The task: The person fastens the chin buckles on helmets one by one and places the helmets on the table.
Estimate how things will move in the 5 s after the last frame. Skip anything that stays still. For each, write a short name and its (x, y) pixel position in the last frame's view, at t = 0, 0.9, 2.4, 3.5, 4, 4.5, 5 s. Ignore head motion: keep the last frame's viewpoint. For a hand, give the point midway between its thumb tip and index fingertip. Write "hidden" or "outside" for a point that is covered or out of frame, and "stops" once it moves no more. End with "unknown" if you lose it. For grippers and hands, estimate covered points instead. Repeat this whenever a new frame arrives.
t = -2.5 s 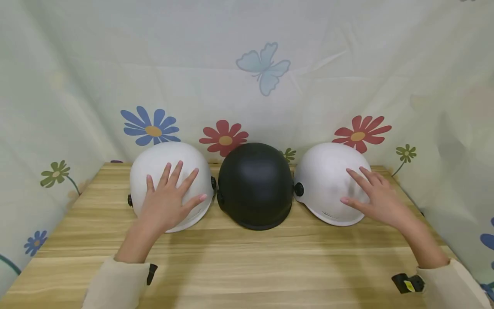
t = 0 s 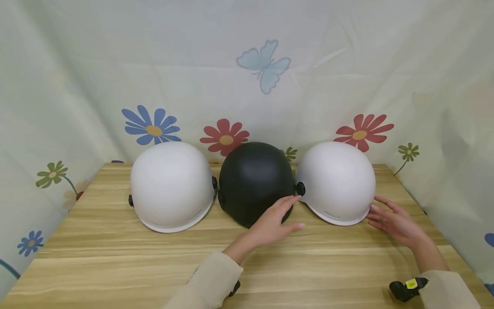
left hand: (296, 208) (313, 196) (316, 197) (315, 188) (311, 188) stops

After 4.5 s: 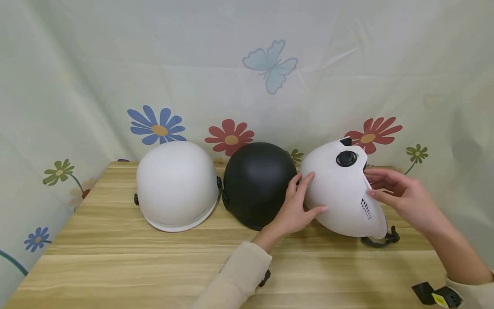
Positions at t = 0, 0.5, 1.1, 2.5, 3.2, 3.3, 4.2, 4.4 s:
white helmet with black lining and chin strap: (342, 189) (341, 189) (340, 189) (347, 189) (349, 189) stops
left hand: (313, 189) (312, 190) (319, 192) (317, 193) (313, 195) (313, 196) (308, 199) (307, 198)
right hand: (357, 182) (358, 193) (357, 197) (340, 216) (336, 220) (336, 220) (347, 218) (351, 215)

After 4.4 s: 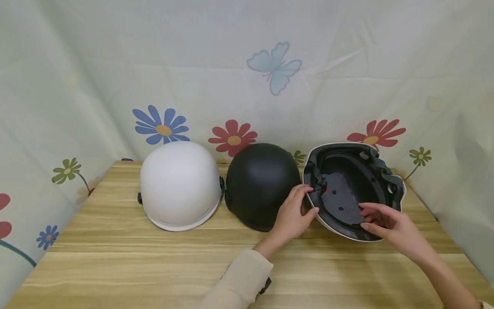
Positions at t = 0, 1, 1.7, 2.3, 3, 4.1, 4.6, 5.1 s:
right hand: (352, 214) (377, 193) (386, 177) (380, 176) (380, 173) (387, 173) (390, 174) (392, 177)

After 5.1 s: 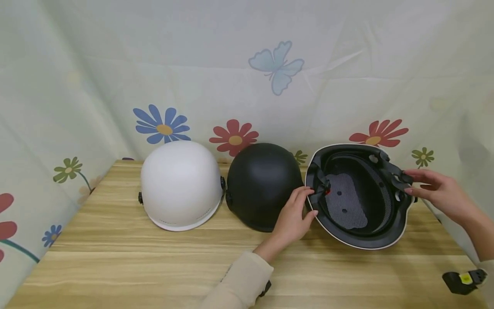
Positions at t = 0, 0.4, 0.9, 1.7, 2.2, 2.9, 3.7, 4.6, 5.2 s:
right hand: (394, 179) (399, 183) (402, 186) (405, 186) (408, 189) (408, 194) (405, 213) (401, 218) (408, 211)

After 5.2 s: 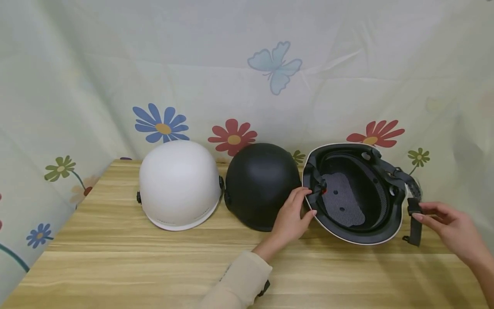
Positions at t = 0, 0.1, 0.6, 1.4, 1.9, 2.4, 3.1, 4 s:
right hand: (405, 210) (407, 207) (406, 198) (402, 193) (383, 207) (375, 216) stops

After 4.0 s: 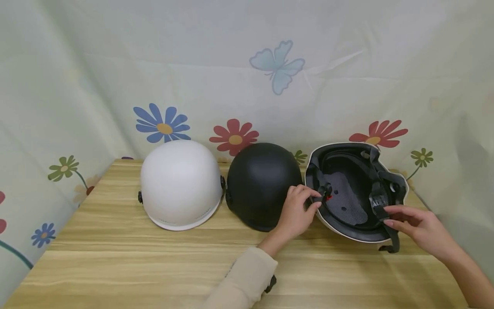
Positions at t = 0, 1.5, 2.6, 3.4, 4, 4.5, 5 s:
left hand: (314, 199) (312, 203) (318, 202) (311, 196) (304, 192) (306, 190) (313, 190)
right hand: (376, 215) (372, 214) (373, 216) (372, 214) (369, 209) (352, 201) (341, 202)

